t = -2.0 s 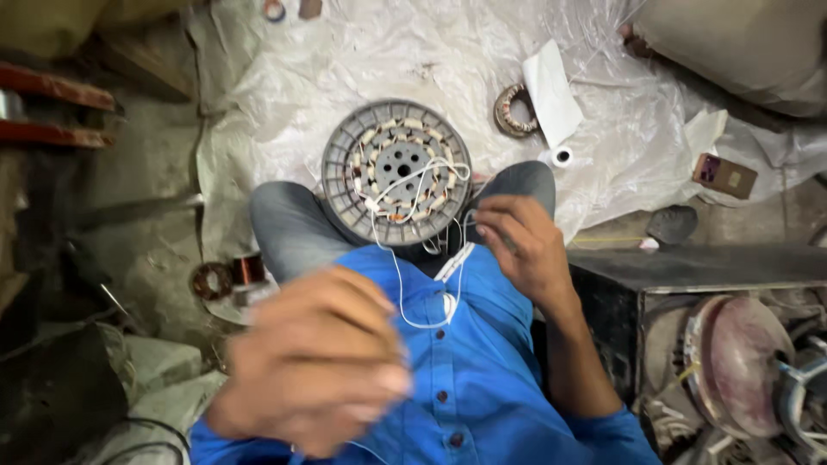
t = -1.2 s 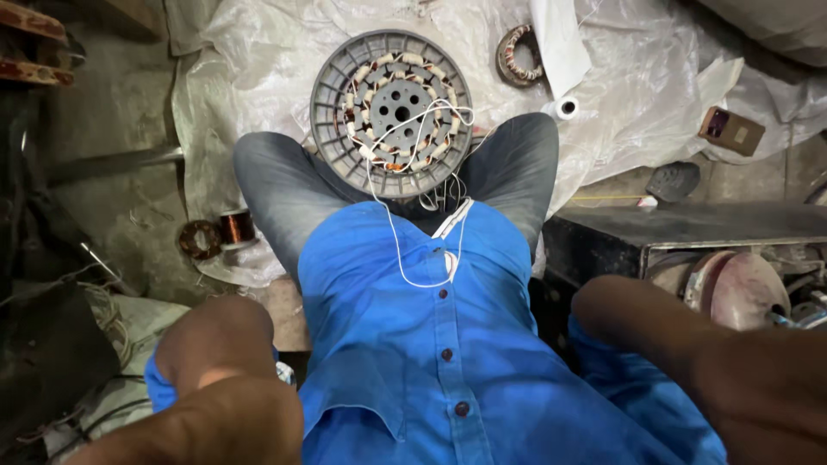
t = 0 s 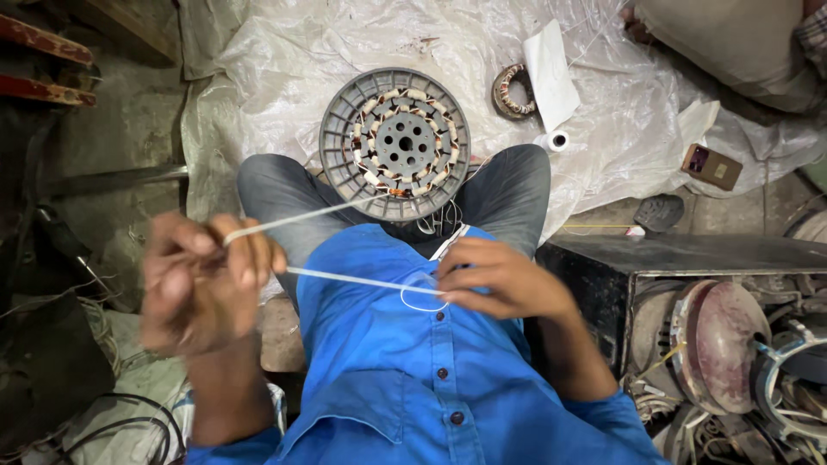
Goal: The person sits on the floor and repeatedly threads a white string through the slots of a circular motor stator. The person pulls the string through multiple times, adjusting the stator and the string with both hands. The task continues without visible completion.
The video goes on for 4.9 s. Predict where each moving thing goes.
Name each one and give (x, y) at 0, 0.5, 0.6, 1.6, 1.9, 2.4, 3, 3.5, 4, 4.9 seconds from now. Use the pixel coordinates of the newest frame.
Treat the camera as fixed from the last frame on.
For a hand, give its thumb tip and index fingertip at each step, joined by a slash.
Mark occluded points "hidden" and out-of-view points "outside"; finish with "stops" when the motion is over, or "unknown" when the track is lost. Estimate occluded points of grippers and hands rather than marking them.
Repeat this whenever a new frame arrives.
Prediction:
circular motor stator with white insulation: (406, 143) (406, 143) (406, 143) (420, 149) stops
white string: (323, 274) (367, 264) (374, 262) (446, 239) (428, 258) (442, 277) (430, 268) (436, 270) (426, 272) (435, 260)
metal scissors: hidden hidden hidden hidden hidden hidden hidden hidden (542, 46) (483, 127)
left hand: (221, 271)/(239, 242) (343, 279)/(346, 262) (344, 246)/(343, 233) (417, 208)/(412, 188) (409, 262)/(432, 245) (432, 268)/(444, 249) (424, 285)/(440, 294) (434, 290)/(445, 292) (423, 291)/(432, 289) (437, 303)/(433, 289)
right hand: (448, 303)/(444, 294) (453, 262)/(450, 236) (423, 243)/(418, 222) (456, 257)/(457, 245) (442, 301)/(438, 288) (470, 337)/(457, 325) (462, 156)/(466, 150) (458, 149)/(463, 143) (570, 64)/(568, 65) (431, 226)/(418, 228)

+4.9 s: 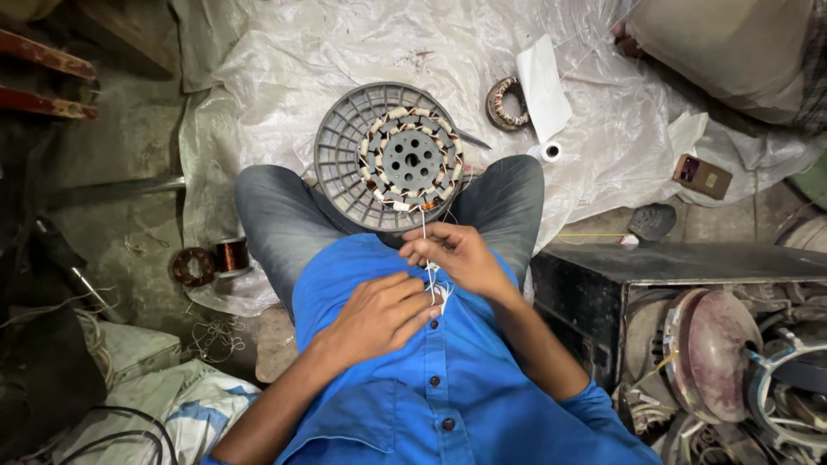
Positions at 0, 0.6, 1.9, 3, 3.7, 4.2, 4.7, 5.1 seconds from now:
circular motor stator with white insulation: (412, 160) (411, 165) (424, 180) (419, 176) stops
white string: (430, 274) (434, 276) (438, 279) (422, 286) (401, 286) (422, 244) (343, 235) (406, 288)
large gray plastic spool: (388, 158) (388, 164) (409, 166) stops
left hand: (432, 317)/(428, 303) (336, 176)/(316, 143) (348, 170)/(336, 141) (383, 293)/(382, 280) (379, 297)/(387, 282) (360, 278)/(332, 240) (179, 224)/(196, 236) (391, 304)/(395, 278)
right hand: (426, 239)/(414, 240) (449, 226)/(441, 218) (455, 255)/(452, 242) (499, 294)/(491, 290) (418, 296)/(420, 284) (444, 289)/(446, 277) (494, 250)/(498, 241) (421, 300)/(424, 286)

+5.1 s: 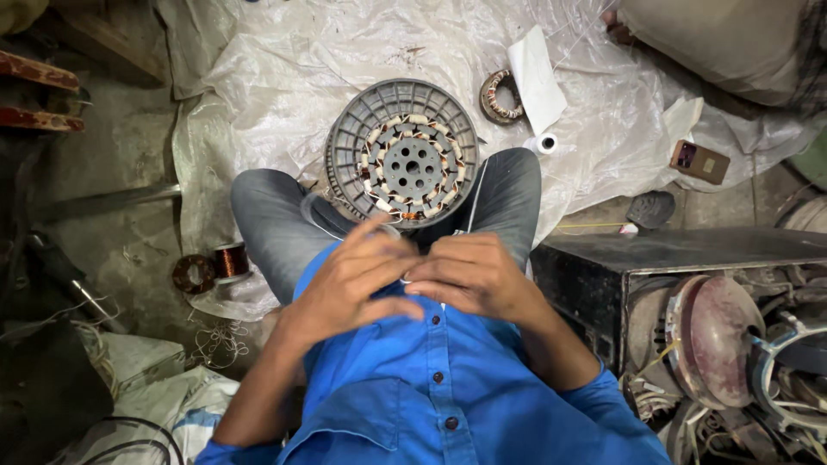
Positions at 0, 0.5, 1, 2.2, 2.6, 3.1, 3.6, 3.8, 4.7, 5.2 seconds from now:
white string: (406, 278) (330, 232) (358, 260) (415, 271) (279, 208) (367, 262) (406, 308) (419, 299) (413, 262) (414, 272)
left hand: (391, 294)/(394, 269) (242, 234)/(206, 207) (254, 240)/(263, 253) (408, 282)/(407, 261) (241, 237)/(257, 235) (393, 286)/(395, 274) (394, 333)/(401, 328) (404, 325)/(417, 307) (412, 254)/(418, 249) (418, 237)/(423, 236)
right hand: (421, 289)/(424, 275) (456, 282)/(459, 268) (468, 249)/(475, 237) (433, 279)/(438, 265) (487, 243)/(483, 226) (397, 273)/(373, 254) (520, 190)/(512, 169) (540, 185)/(549, 151) (443, 249)/(441, 235) (464, 246)/(465, 239)

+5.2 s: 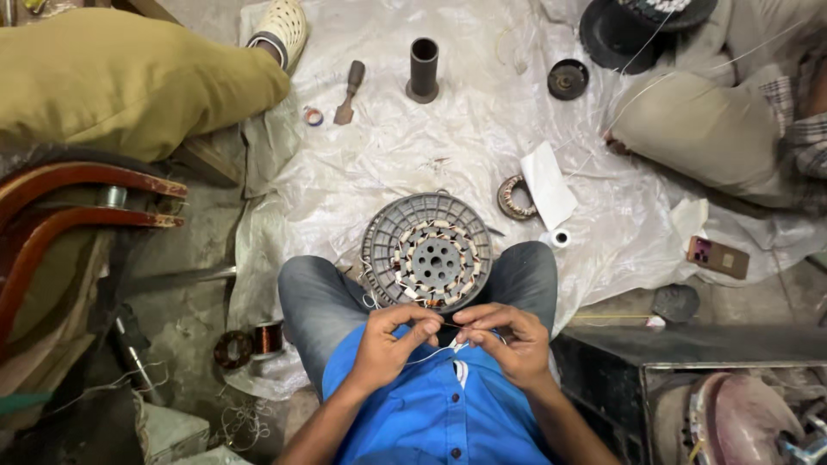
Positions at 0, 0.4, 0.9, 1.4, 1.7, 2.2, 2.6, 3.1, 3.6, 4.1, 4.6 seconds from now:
circular motor stator with white insulation: (435, 262) (435, 262) (435, 262) (435, 262) (433, 274) (424, 271) (425, 275) (425, 276) (424, 274) stops
left hand: (434, 323)/(437, 322) (437, 322)/(440, 323) (425, 331)/(421, 340) (422, 325)/(415, 286) (425, 327)/(414, 295) (425, 324)/(408, 297) (430, 343)/(412, 304) (433, 332)/(428, 316) (433, 326)/(436, 319) (424, 347)/(421, 341) (449, 392)/(460, 364)
right hand: (474, 333)/(475, 326) (479, 325)/(482, 318) (468, 333)/(475, 328) (476, 326)/(486, 323) (476, 313)/(483, 313) (465, 309)/(475, 311) (456, 295)/(462, 292) (439, 279)/(447, 275) (438, 287)/(443, 280) (443, 341)/(448, 322) (481, 400)/(476, 384)

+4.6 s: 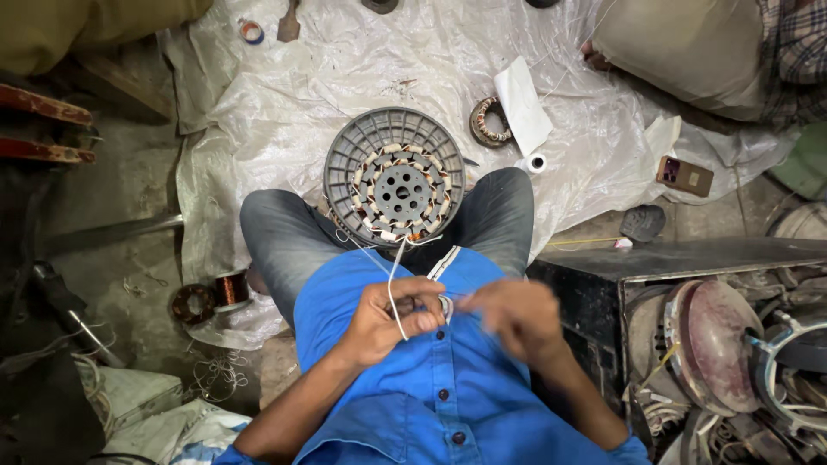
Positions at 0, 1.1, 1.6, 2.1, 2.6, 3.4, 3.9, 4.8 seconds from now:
white string: (392, 291) (397, 256) (401, 248) (495, 216) (465, 232) (471, 213) (470, 197) (431, 244)
left hand: (431, 321)/(442, 292) (395, 268)/(413, 273) (391, 269)/(408, 272) (384, 265)/(399, 268) (387, 270)/(402, 272) (380, 269)/(394, 273) (391, 272)/(404, 276) (381, 273)/(396, 277)
right hand: (466, 326)/(460, 310) (441, 275)/(438, 255) (456, 244)/(455, 226) (633, 178)/(635, 176) (548, 209)/(531, 216) (575, 180)/(577, 176) (438, 250)/(445, 225) (457, 253)/(452, 250)

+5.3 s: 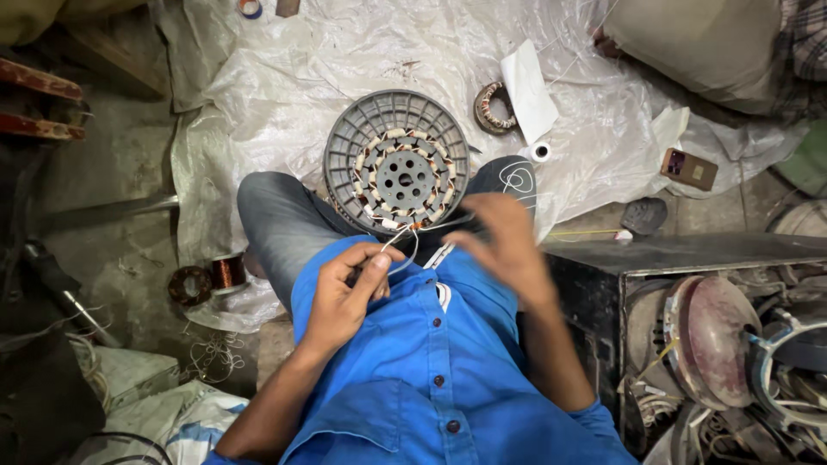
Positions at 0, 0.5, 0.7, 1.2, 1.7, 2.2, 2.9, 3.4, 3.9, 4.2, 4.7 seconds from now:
white string: (433, 230) (458, 222) (453, 222) (416, 236) (429, 230) (421, 229) (421, 232) (420, 229) (406, 224) (401, 215) (399, 213)
left hand: (384, 259)/(401, 261) (372, 259)/(386, 246) (372, 255)/(391, 239) (371, 225)/(362, 188) (401, 240)/(395, 218) (395, 241)/(412, 229) (400, 236)/(407, 234) (397, 238)/(408, 233) (403, 233)/(395, 225) (408, 233)/(395, 224) (406, 235)/(410, 223)
right hand: (457, 236)/(474, 205) (519, 210)/(519, 210) (488, 220)/(494, 208) (414, 254)/(413, 244) (426, 263)/(429, 254) (422, 265)/(421, 257) (427, 260)/(429, 252) (424, 268)/(421, 260) (417, 246)/(409, 240) (411, 218)/(406, 209) (408, 212)/(407, 200)

